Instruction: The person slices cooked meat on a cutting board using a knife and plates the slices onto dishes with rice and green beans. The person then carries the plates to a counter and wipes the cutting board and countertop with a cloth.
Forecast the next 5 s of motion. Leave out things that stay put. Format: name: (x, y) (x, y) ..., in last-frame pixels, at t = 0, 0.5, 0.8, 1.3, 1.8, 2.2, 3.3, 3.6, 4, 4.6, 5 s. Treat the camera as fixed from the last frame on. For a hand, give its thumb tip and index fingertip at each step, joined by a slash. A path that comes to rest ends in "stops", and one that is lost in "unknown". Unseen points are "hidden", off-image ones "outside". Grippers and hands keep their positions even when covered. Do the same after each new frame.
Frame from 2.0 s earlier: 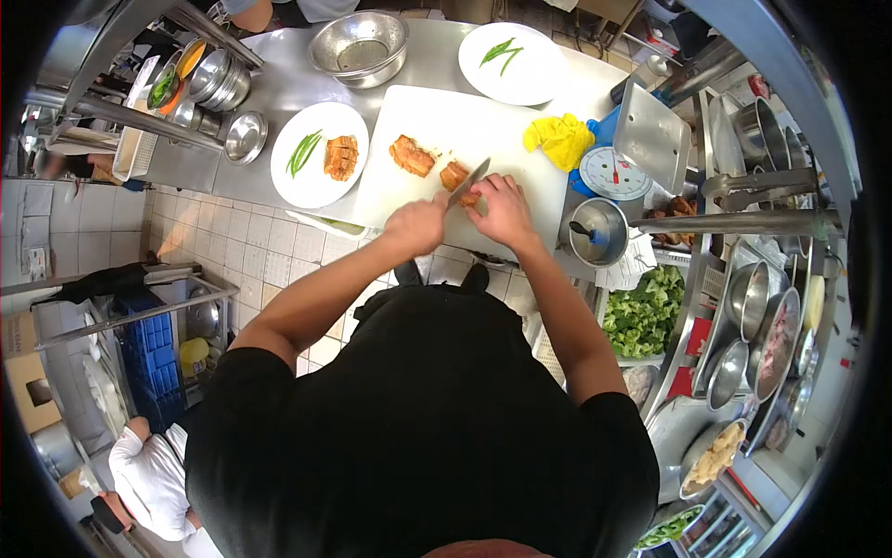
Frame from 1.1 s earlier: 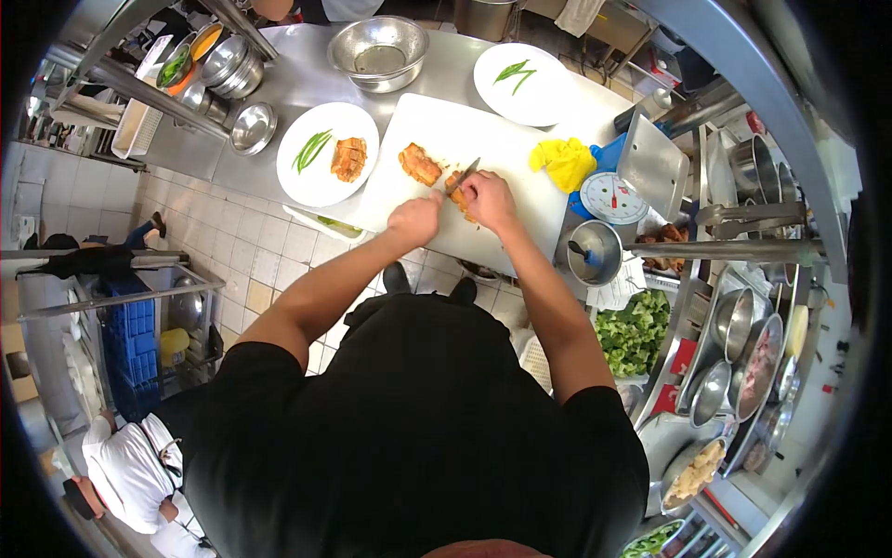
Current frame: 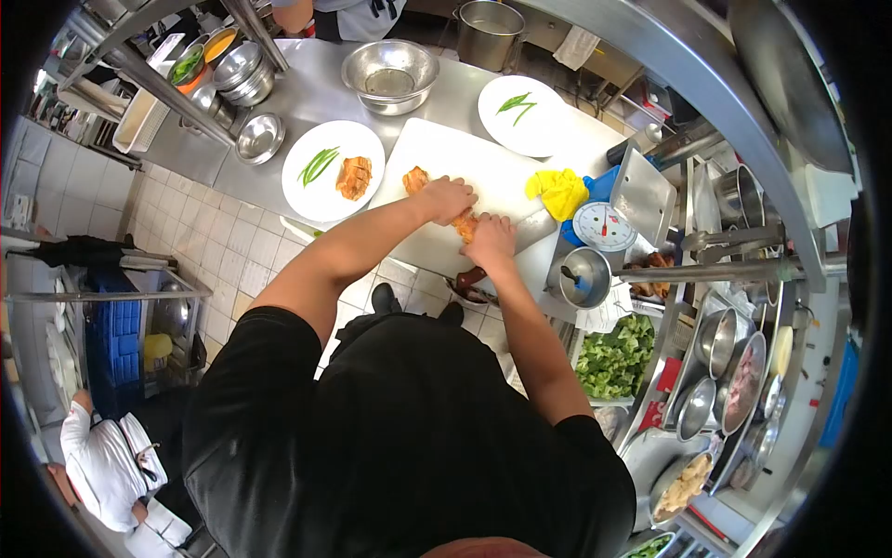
sliced piece of fried meat: (466, 225) (465, 216) (430, 179) (423, 188) (502, 146) (517, 141) (544, 133) (545, 132) (550, 139) (352, 227) (166, 185)
piece of fried meat: (415, 181) (415, 181) (415, 181) (427, 196) (509, 155) hidden hidden hidden hidden hidden hidden
white plate with rice, a bundle of green beans and sliced meat: (333, 170) (333, 170) (333, 170) (333, 170) (333, 170) (333, 170) (332, 172) (337, 172) (327, 192) (216, 257) (152, 247)
white plate with rice and a few green beans: (524, 114) (524, 114) (524, 114) (524, 114) (524, 114) (524, 114) (528, 118) (529, 117) (530, 121) (340, 222) (173, 199)
left hand: (451, 212)/(465, 201) (449, 206)/(461, 202) (416, 169)/(426, 164) (402, 187)/(420, 175) (490, 157)/(487, 138) (534, 129)/(532, 130) (327, 217)/(339, 232) (325, 205)/(334, 211) (306, 230)/(312, 228) (192, 294)/(200, 290) (135, 274)/(141, 271)
right hand: (465, 250)/(486, 223) (463, 233)/(477, 213) (429, 196)/(446, 175) (420, 206)/(438, 181) (511, 161)/(503, 126) (540, 148)/(534, 109) (555, 137)/(548, 141) (558, 136)/(552, 141) (560, 144)/(556, 155) (362, 223)/(362, 228) (162, 171)/(170, 172)

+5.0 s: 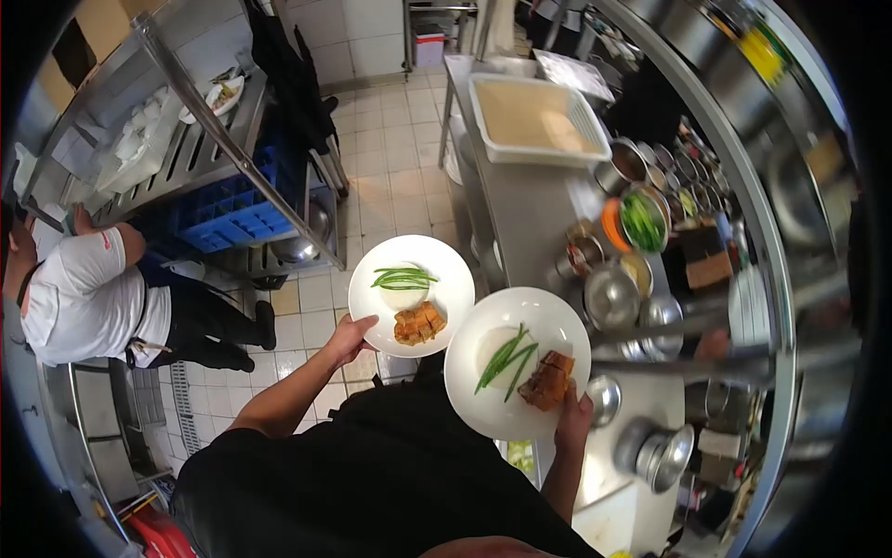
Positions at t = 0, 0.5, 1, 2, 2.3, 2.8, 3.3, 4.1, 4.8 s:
sliced piece of fried meat: (548, 379) (453, 106) (431, 27) outside outside outside outside outside outside
white plate with rice, a bundle of green beans and sliced meat: (411, 296) (368, 124) (389, 45) outside outside outside outside outside outside
white plate with rice and a few green beans: (517, 363) (428, 97) (415, 23) outside outside outside outside outside outside
left hand: (376, 317)/(381, 314) (348, 141)/(353, 144) (373, 54)/(376, 58) outside outside outside outside outside outside
right hand: (571, 384)/(565, 376) (484, 127)/(480, 135) (452, 45)/(449, 52) outside outside outside outside outside outside

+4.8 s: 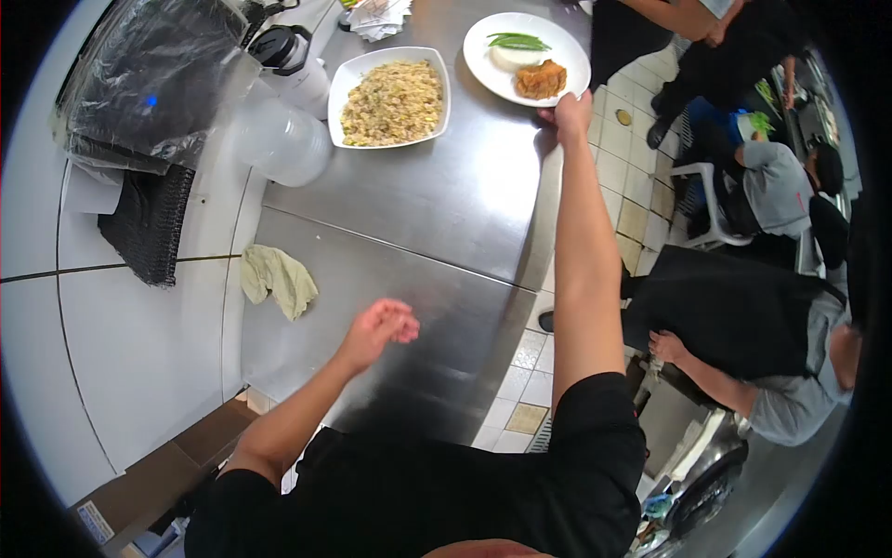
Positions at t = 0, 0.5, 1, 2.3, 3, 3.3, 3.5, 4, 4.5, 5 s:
white plate with rice, a bundle of green beans and sliced meat: (525, 59) (486, 22) stops
pale green cloth: (277, 279) (277, 279) (281, 284) (305, 231) (280, 411) (457, 410) (513, 331) (505, 386) (316, 380) (416, 445)
left hand: (400, 317)/(407, 310) (363, 368)/(369, 365) (266, 294)/(264, 286) (301, 439)/(302, 435) (258, 411)/(264, 414) (282, 431)/(288, 433) (283, 438)/(289, 439) (283, 434)/(292, 436) (276, 438)/(288, 441) (291, 430)/(302, 432)
right hand: (568, 94)/(571, 82) (552, 91)/(551, 92) (270, 310)/(252, 288) (257, 240)/(266, 217) (261, 433)/(275, 426) (437, 420)/(457, 415) (496, 337)/(527, 332) (500, 386)/(499, 390) (289, 402)/(293, 385) (406, 464)/(402, 446)

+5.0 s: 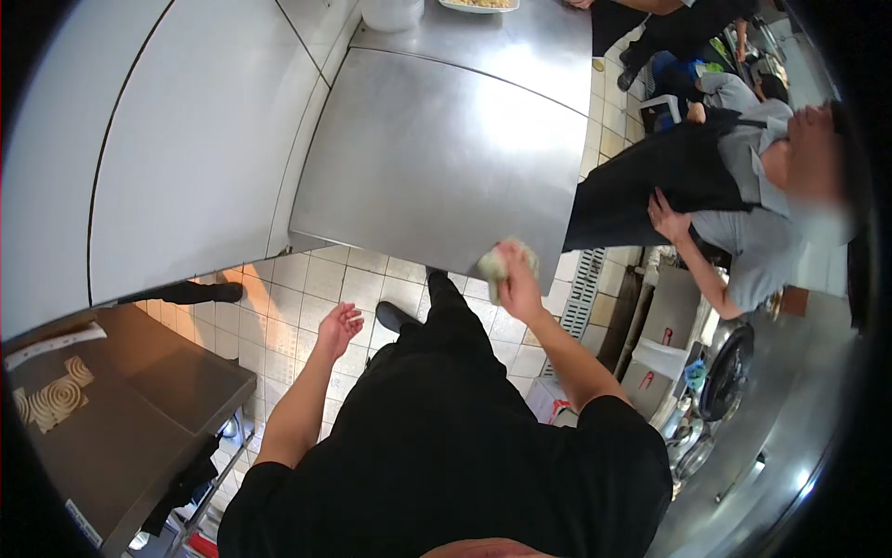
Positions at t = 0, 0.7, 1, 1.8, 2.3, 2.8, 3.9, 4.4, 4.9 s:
pale green cloth: (505, 265) (471, 41) (543, 50) (473, 193) (405, 188) (360, 215) hidden hidden hidden
left hand: (340, 302)/(352, 306) (343, 312)/(356, 316) (341, 293)/(353, 295) (356, 278)/(368, 281) (338, 362)/(351, 364) (330, 355)/(339, 351) (355, 534)/(363, 534) (286, 522)/(282, 523) (293, 537)/(298, 540)
right hand: (504, 280)/(503, 247) (467, 41)/(472, 30) (540, 52)/(541, 49) (474, 203)/(462, 179) (387, 190)/(403, 163) (372, 223)/(353, 201) (337, 467)/(322, 456) (281, 552)/outside outside

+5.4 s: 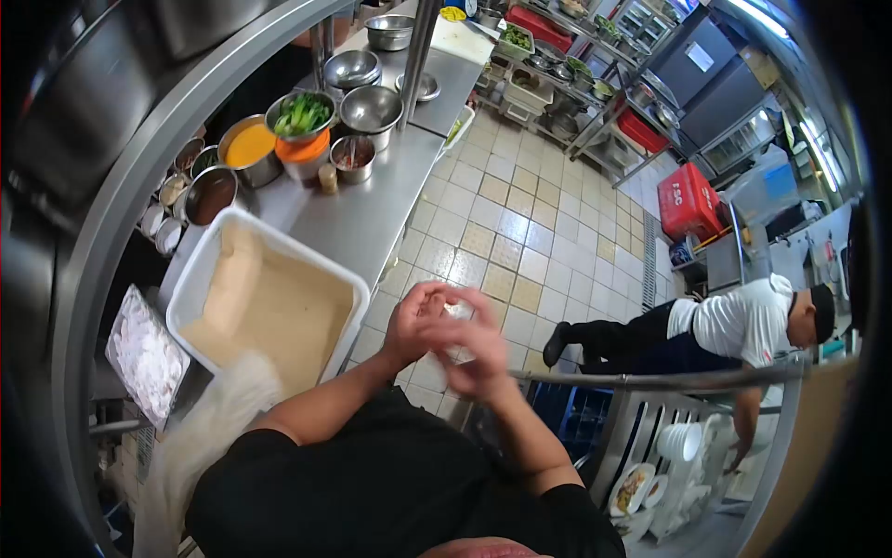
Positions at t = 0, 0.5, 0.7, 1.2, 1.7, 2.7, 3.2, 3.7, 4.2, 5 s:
yellow cloth: (453, 14) (453, 14) (453, 14) (453, 14) (453, 14) (439, 7) (454, 15) (430, 61) (507, 93) (434, 88)
left hand: (443, 302)/(444, 287) (514, 170)/(511, 166) (514, 155)/(511, 159) (519, 84)/(516, 88) (458, 35)/(462, 40) (574, 152)/(579, 150) (540, 141)/(538, 144) (578, 168)/(577, 169) (544, 146)/(545, 149) (566, 147)/(566, 150)
right hand: (440, 348)/(431, 336) (552, 322)/(547, 327) (565, 306)/(564, 310) (565, 128)/(564, 130) (523, 47)/(520, 47) (443, 5)/(439, 1) (455, 11)/(446, 5) (432, 65)/(418, 56) (494, 89)/(498, 93) (442, 94)/(425, 91)

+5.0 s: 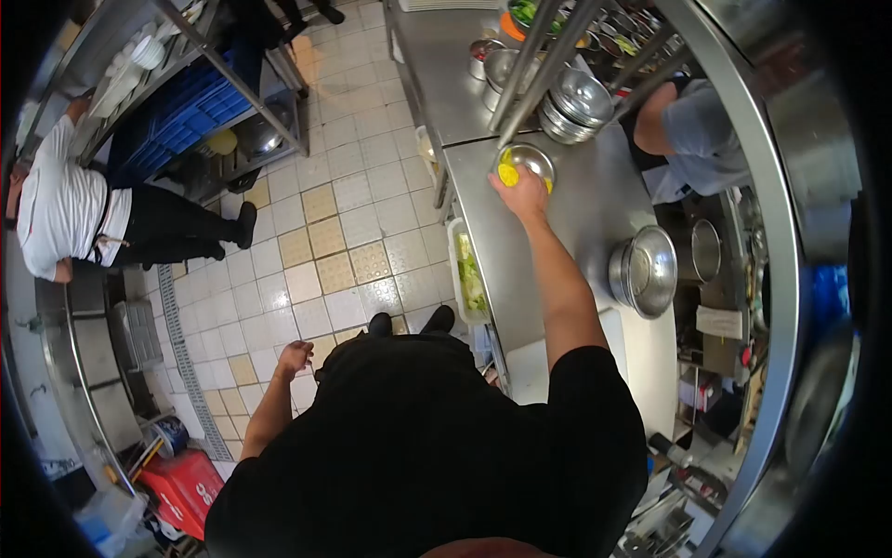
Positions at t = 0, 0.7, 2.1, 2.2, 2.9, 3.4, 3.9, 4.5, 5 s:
cleaver with brown handle: (567, 448) (567, 448) (523, 380) (506, 367) (555, 431) (531, 354) (537, 358) (582, 403) (516, 386)
yellow cloth: (513, 173) (557, 443) (575, 452) (578, 445) (560, 440) (561, 428) (568, 425) stops
left hand: (311, 344)/(312, 349) (344, 306)/(342, 301) (492, 396)/(497, 387) (485, 386)/(480, 379) (522, 444)/(517, 437) (517, 365)/(508, 364) (527, 370)/(517, 371) (561, 412)/(555, 402) (495, 398)/(483, 398)
right hand: (497, 176)/(519, 172) (573, 449)/(576, 439) (570, 455)/(583, 454) (566, 453)/(580, 456) (558, 438)/(572, 442) (576, 431)/(586, 431) (582, 426)/(592, 425) (587, 419)/(599, 417) (585, 412)/(594, 401)

